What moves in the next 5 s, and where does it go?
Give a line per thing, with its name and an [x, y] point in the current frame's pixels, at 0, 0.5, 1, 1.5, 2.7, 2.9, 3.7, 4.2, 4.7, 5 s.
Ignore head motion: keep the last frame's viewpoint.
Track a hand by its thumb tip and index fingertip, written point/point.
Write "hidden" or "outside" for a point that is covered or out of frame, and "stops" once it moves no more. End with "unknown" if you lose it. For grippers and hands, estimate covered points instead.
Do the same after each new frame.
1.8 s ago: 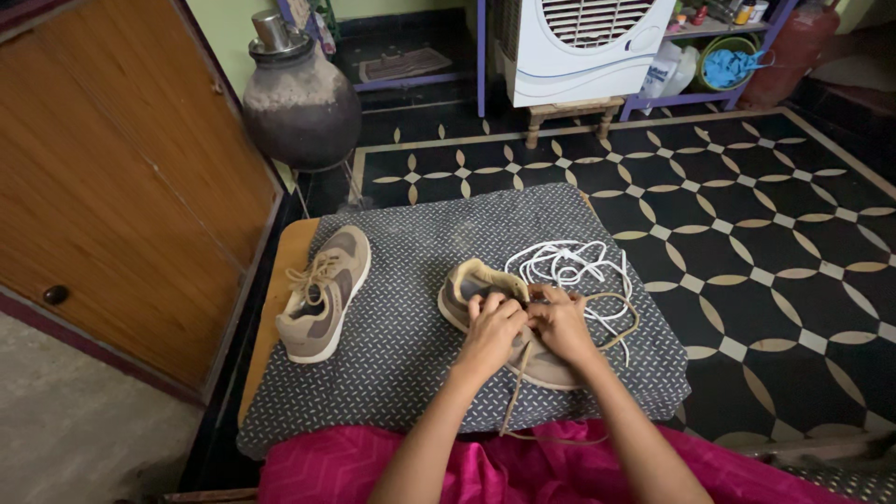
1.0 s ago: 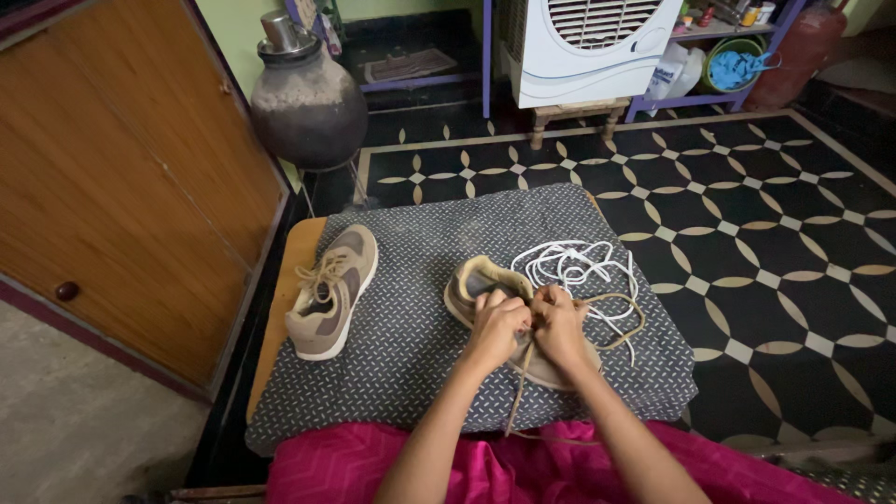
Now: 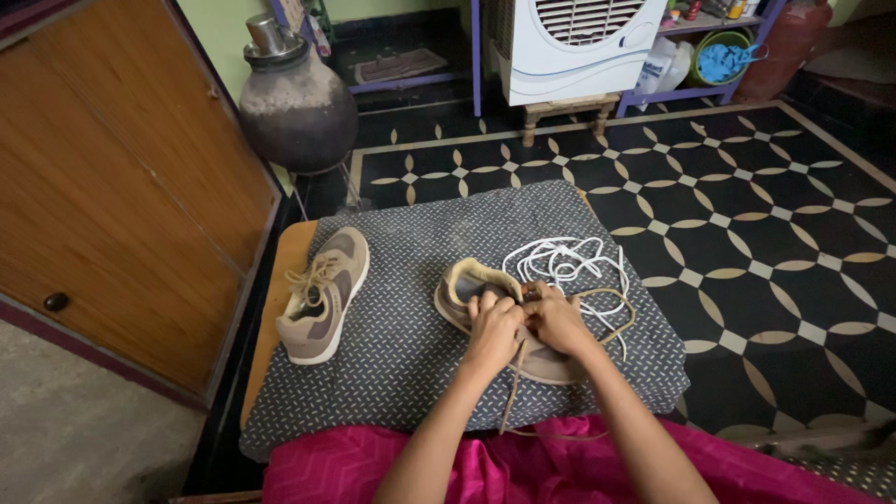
beige and brown sneaker: [511, 322] [509, 324] [509, 322] [500, 305] [506, 305] [508, 307] stops
tan shoelace: [524, 347] [524, 351] [524, 346] [526, 314] [527, 313] [529, 313] [530, 321] [534, 327] [538, 316] [539, 310]
left hand: [515, 325]/[519, 326] [517, 328]/[519, 331] [516, 320]/[518, 318] [510, 315]/[504, 315] [504, 313]/[507, 309] [507, 312]/[510, 308] [511, 315]/[516, 312] [515, 318]/[520, 321] [517, 312]/[526, 309] [517, 314]/[526, 312]
right hand: [529, 324]/[522, 322] [524, 328]/[518, 322] [530, 326]/[516, 310] [553, 299]/[552, 293] [512, 326]/[516, 315] [513, 323]/[516, 315] [527, 310]/[520, 300] [538, 316]/[527, 313] [543, 307]/[538, 300] [556, 304]/[550, 295]

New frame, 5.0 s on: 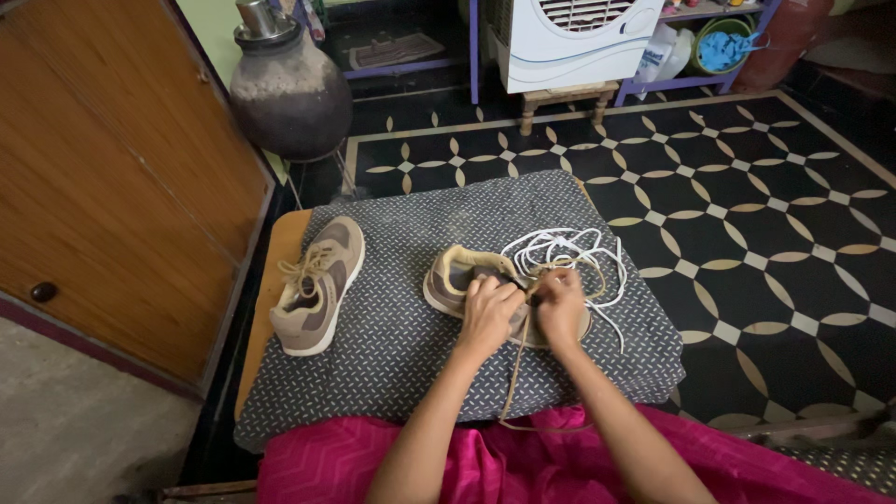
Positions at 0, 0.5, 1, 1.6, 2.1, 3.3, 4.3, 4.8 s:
tan shoelace: [532, 300] [545, 285] [562, 277] [554, 289] [535, 310] [529, 318] [530, 307] [529, 317]
right hand: [548, 293]/[543, 284] [573, 262]/[568, 263] [648, 246]/[645, 247] [581, 288]/[558, 261] [531, 305]/[523, 299] [529, 306]/[519, 298] [536, 291]/[528, 287] [530, 303]/[521, 298]

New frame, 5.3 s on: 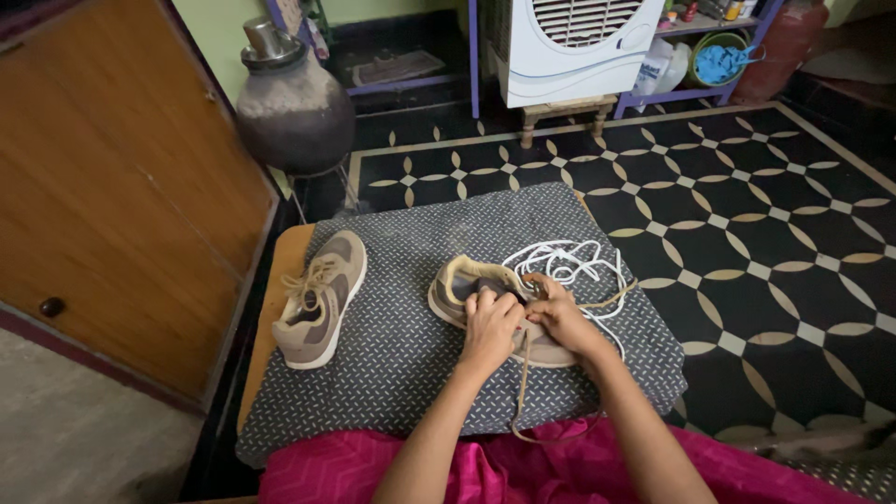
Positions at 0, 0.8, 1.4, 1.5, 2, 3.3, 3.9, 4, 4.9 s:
tan shoelace: [531, 329] [536, 312] [539, 322] [543, 316] [534, 325] [555, 312] [542, 322] [542, 318] [563, 310]
right hand: [528, 318]/[523, 311] [554, 293]/[545, 284] [544, 309]/[536, 296] [554, 296]/[550, 285] [543, 325]/[541, 315] [602, 291]/[604, 279] [541, 326]/[536, 321] [542, 324]/[541, 324] [614, 287]/[612, 279]

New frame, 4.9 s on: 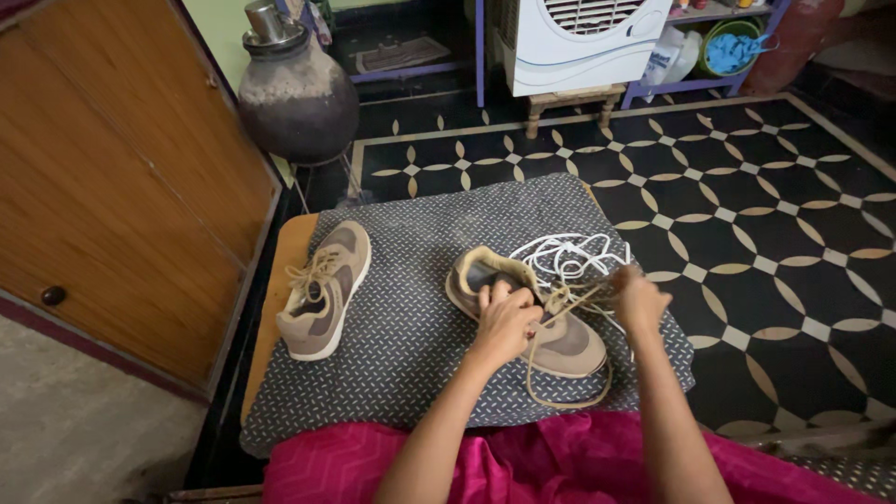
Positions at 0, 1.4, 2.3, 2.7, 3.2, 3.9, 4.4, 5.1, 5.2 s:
tan shoelace: [570, 304] [551, 310] [567, 306] [558, 316] [561, 304] [583, 296] [591, 299] [605, 297] [603, 297]
right hand: [623, 281]/[620, 273] [569, 301]/[559, 294] [579, 303]/[570, 285] [553, 324]/[546, 316] [546, 308]/[539, 300] [640, 273]/[636, 275] [634, 284]/[632, 265] [552, 319]/[544, 313] [550, 314]/[541, 309]

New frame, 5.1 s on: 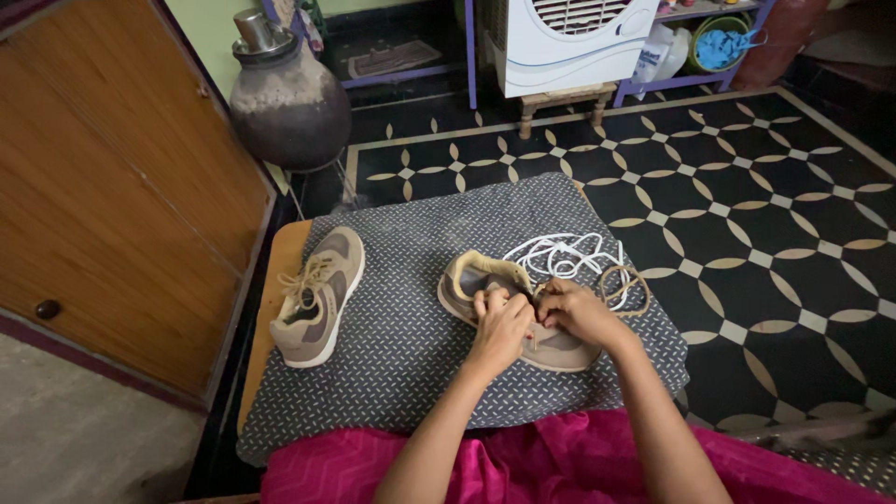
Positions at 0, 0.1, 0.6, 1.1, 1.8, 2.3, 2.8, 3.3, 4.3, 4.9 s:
tan shoelace: [599, 297] [598, 296] [588, 290] [590, 295] [594, 297] [595, 297] [590, 287] stops
left hand: [531, 326]/[528, 320] [532, 328]/[528, 321] [530, 326]/[528, 319] [532, 335]/[531, 319] [536, 339]/[532, 323] [523, 335]/[528, 326] [515, 330]/[507, 317] [506, 320]/[514, 313] stops
right hand: [548, 320]/[539, 315] [546, 315]/[537, 311] [559, 295]/[556, 289] [556, 298]/[551, 298] [543, 320]/[535, 310] [539, 322]/[537, 314] [523, 330]/[525, 312] [530, 331]/[524, 318] [526, 324]/[530, 321] [535, 325]/[537, 320]

